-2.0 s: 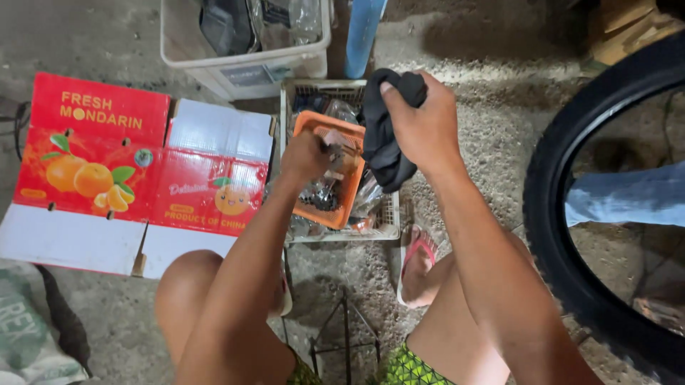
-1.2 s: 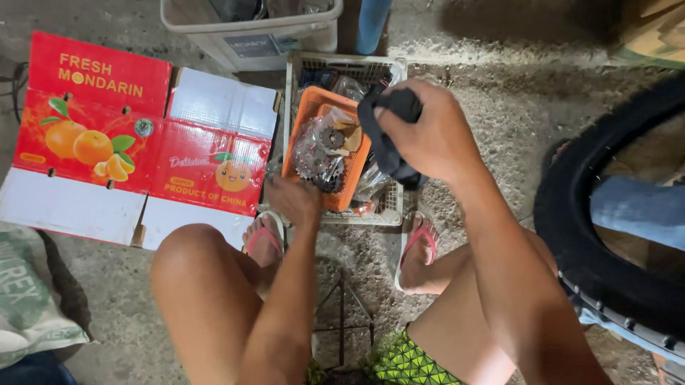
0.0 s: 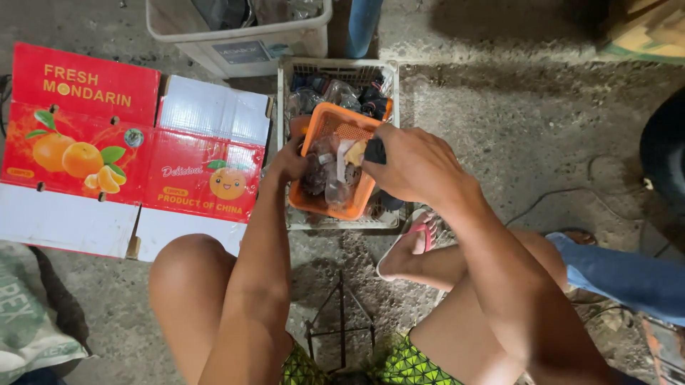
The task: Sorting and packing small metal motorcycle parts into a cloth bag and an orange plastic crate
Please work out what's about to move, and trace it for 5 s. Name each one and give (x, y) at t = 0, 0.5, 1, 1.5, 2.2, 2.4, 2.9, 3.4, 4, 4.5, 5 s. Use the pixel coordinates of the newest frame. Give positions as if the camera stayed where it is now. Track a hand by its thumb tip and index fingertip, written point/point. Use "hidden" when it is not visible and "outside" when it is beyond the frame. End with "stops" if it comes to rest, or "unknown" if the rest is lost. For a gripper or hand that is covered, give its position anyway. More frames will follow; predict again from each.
black cloth: (383, 176) (374, 170) (381, 135) (325, 171) (343, 198) (349, 220) (357, 235) (355, 231) (321, 203) (313, 189) (297, 165)
orange plastic basket of parts: (335, 161) (334, 156) (270, 97) (239, 51) (298, 82) (323, 122) (342, 169) (344, 167) (326, 157) (335, 152) (338, 150)
left hand: (315, 156)/(307, 142) (303, 161)/(304, 167) (258, 131)/(259, 138) (246, 103)/(262, 106) (301, 138)/(296, 134) (320, 166)/(312, 161) (342, 201)/(335, 197) (325, 203)/(322, 204) (263, 197)/(265, 203) (297, 191)/(298, 197) (296, 140)/(295, 140)
right hand: (371, 167)/(383, 146) (358, 154)/(367, 135) (368, 122)/(389, 136) (329, 112)/(332, 137) (354, 148)/(352, 150) (357, 182)/(359, 176) (370, 207)/(379, 206) (375, 207)/(386, 211) (335, 158)/(344, 173) (340, 149)/(332, 156) (323, 127)/(316, 127)

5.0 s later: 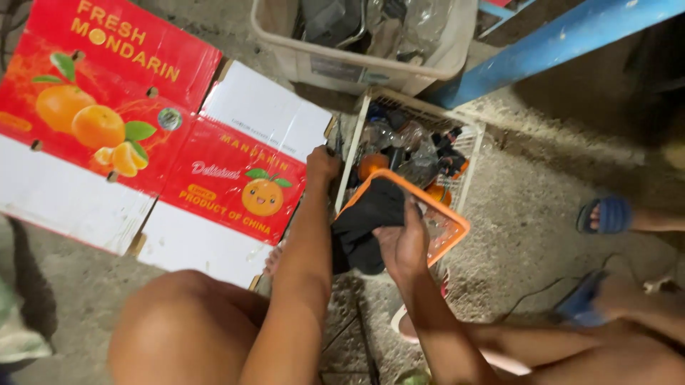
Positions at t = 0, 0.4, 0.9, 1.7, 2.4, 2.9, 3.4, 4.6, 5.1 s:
black cloth: (364, 227) (370, 225) (426, 222) (529, 313) (537, 327) (651, 314) (623, 261) (670, 287) (682, 294)
orange plastic basket of parts: (412, 217) (408, 211) (386, 220) stops
slim dark metal part: (336, 137) (339, 141) (333, 87) (681, 321) (680, 275) outside (664, 329) (676, 308) (663, 304)
left hand: (334, 156)/(331, 154) (331, 154)/(326, 149) (333, 98)/(326, 90) (619, 295)/(655, 254) (654, 217)/(608, 233) outside/(644, 200) (603, 303)/(596, 245) (600, 297)/(574, 259) (587, 296)/(562, 253)
right hand: (409, 194)/(395, 185) (393, 200)/(394, 199) (489, 191)/(465, 191) (614, 283)/(584, 209) (580, 291)/(571, 267) outside outside/(630, 192) outside outside

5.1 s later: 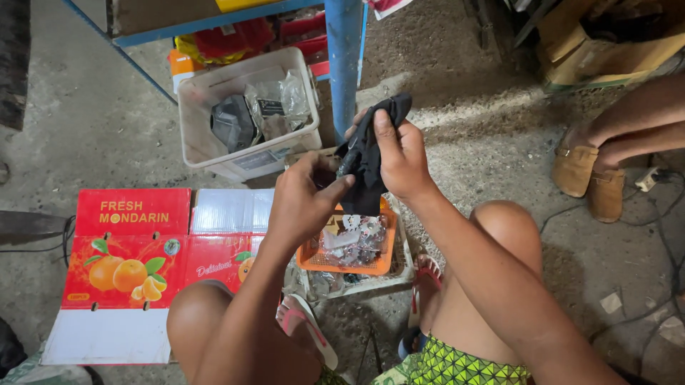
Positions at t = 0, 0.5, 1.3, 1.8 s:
black cloth: (370, 156) (368, 158) (370, 158) (358, 163)
slim dark metal part: (348, 163) (350, 164) (356, 160) (350, 142)
left hand: (348, 183)/(336, 172) (346, 183)/(340, 178) (352, 167)/(364, 184) (356, 171)/(360, 181)
right hand: (381, 112)/(355, 118) (375, 111)/(354, 125) (373, 96)/(360, 127) (370, 120)/(348, 129)

